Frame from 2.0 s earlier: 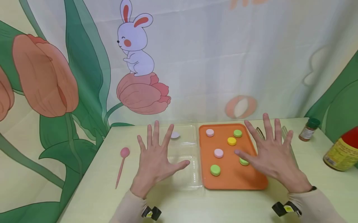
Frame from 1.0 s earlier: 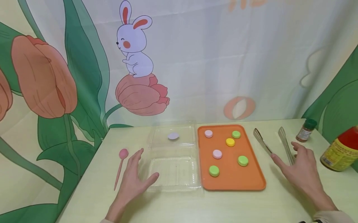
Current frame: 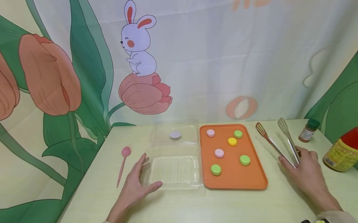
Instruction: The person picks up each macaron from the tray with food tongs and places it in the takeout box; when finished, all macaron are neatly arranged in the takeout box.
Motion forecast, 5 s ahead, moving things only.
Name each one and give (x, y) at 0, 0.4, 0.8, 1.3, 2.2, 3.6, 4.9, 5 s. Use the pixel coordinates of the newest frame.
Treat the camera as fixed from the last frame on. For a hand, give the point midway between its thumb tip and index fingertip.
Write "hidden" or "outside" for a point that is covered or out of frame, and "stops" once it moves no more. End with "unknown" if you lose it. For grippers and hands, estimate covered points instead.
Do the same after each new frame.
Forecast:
metal food tongs: (282, 146) (272, 154) (272, 162) (271, 168) (268, 165) (190, 147) (182, 158) (182, 158)
green macaron: (245, 160) (245, 160) (245, 160) (245, 160) (243, 152) (169, 144) (162, 160) (162, 160)
right hand: (279, 149) (271, 157) (271, 166) (271, 173) (270, 171) (201, 153) (188, 161) (188, 161)

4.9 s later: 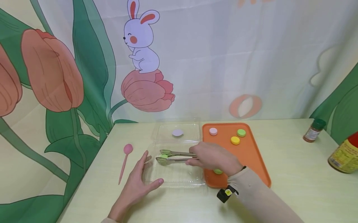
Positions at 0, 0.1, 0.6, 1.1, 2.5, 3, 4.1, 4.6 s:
metal food tongs: (185, 157) (184, 157) (185, 157) (188, 146) (251, 124) (259, 130) (258, 148) (257, 149)
right hand: (190, 160) (190, 159) (191, 160) (197, 152) (254, 135) (262, 141) (257, 154) (257, 155)

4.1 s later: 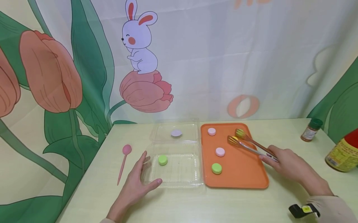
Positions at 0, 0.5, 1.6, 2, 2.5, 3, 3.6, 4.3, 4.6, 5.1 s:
metal food tongs: (256, 147) (256, 148) (251, 144) (238, 138) (213, 143) (201, 154) (196, 156) (196, 158) (196, 158) (200, 157)
yellow macaron: (233, 140) (233, 140) (230, 132) (215, 127) (190, 133) (179, 148) (174, 154) (174, 158) stops
right hand: (256, 154) (255, 155) (254, 151) (242, 147) (221, 151) (210, 157) (203, 160) (201, 162) (201, 161) (206, 161)

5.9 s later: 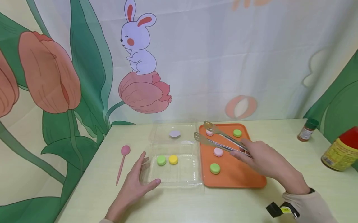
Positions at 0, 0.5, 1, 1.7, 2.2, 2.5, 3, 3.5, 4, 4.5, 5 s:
metal food tongs: (225, 141) (241, 143) (242, 155) (240, 160) (240, 159) (240, 159) (240, 156) (229, 150) (213, 151) (206, 156) (205, 156)
pink macaron: (218, 152) (218, 152) (218, 152) (218, 152) (218, 151) (219, 151) (218, 147) (207, 140) (191, 145) (184, 153) (184, 156)
right hand: (232, 151) (247, 153) (246, 162) (243, 166) (243, 166) (243, 166) (243, 163) (236, 158) (223, 159) (213, 160) (208, 161)

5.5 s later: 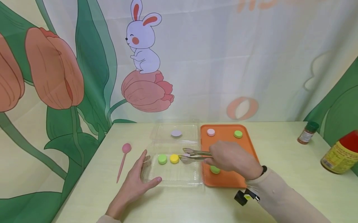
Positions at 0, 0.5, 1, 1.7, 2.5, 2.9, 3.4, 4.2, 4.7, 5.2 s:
metal food tongs: (206, 156) (206, 157) (205, 152) (231, 144) (240, 173) (239, 177) (239, 176) (240, 174) (239, 164) (212, 160)
green macaron: (215, 169) (215, 169) (215, 169) (215, 169) (215, 169) (215, 169) (215, 169) (217, 164) (215, 153) (189, 152)
right hand: (209, 161) (209, 162) (213, 156) (240, 157) (249, 181) (247, 184) (246, 183) (245, 179) (246, 172) (225, 168)

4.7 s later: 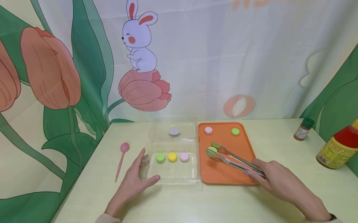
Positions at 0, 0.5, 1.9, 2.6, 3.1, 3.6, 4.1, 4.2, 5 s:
metal food tongs: (236, 161) (210, 158) (181, 171) (181, 169) (185, 157) (205, 135) (218, 124) (219, 124) (220, 136)
green macaron: (212, 151) (186, 150) (159, 170) stops
right hand: (243, 168) (222, 165) (188, 171) (189, 171) (197, 162) (213, 146) (221, 132) (222, 132) (221, 139)

